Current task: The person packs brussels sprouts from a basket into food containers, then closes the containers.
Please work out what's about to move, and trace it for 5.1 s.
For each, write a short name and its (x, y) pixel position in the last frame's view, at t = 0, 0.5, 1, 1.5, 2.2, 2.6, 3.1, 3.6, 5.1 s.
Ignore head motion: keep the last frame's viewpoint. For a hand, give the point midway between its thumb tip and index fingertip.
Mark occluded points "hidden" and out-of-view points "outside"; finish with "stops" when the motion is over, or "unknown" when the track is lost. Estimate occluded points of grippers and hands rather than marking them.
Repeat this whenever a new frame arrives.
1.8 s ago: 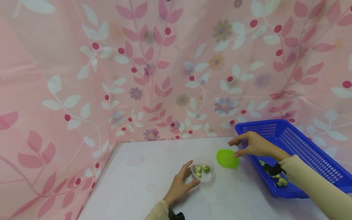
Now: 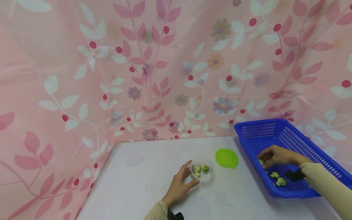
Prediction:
large pale green brussels sprout: (261, 162) (260, 160) (259, 159) (258, 158) (257, 157) (258, 157) (258, 158) (258, 158) (253, 143)
right hand: (261, 164) (258, 162) (257, 162) (256, 161) (255, 160) (254, 161) (254, 160) (257, 161) (254, 145)

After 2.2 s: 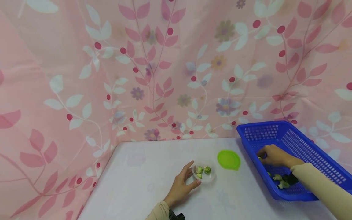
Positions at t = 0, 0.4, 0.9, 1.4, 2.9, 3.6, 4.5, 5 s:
large pale green brussels sprout: (260, 158) (260, 159) (261, 159) (261, 160) (256, 144) (240, 149) (222, 155) (207, 167)
right hand: (257, 162) (256, 163) (257, 162) (260, 162) (257, 146) (241, 150) (220, 157) (205, 168)

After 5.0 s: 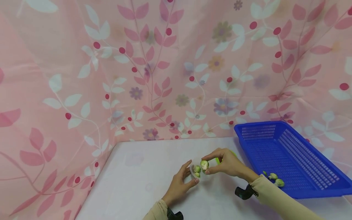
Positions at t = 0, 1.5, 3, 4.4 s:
large pale green brussels sprout: (205, 165) (199, 168) (202, 173) (205, 174)
right hand: (203, 167) (197, 170) (201, 174) (207, 162)

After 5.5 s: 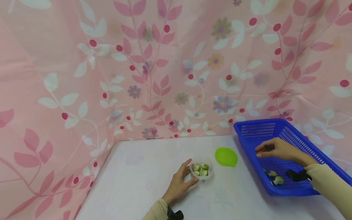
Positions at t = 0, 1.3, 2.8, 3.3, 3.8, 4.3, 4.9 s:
small round brussels sprout: (265, 171) (265, 171) (252, 144) (238, 145) (227, 148) (215, 152) (205, 161)
right hand: (256, 155) (265, 172) (253, 146) (238, 146) (227, 149) (214, 153) (204, 162)

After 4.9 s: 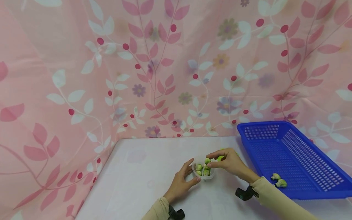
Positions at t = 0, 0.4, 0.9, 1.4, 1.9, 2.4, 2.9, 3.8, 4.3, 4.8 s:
small round brussels sprout: (207, 161) (205, 166) (203, 168) stops
right hand: (207, 162) (204, 167) (202, 170) (200, 171) (201, 169) (202, 170) (203, 171) (228, 151) (254, 148) (266, 165)

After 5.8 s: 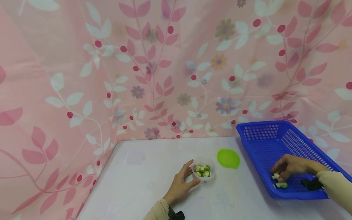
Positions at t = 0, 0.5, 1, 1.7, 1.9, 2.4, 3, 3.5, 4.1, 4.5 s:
pale brussels sprout with stem: (276, 176) (276, 176) (275, 172) (271, 155) (270, 150) (257, 150) (243, 153) (233, 151) (211, 159) (207, 161)
right hand: (277, 177) (278, 178) (277, 174) (271, 157) (270, 152) (258, 151) (243, 154) (232, 153) (210, 160) (204, 162)

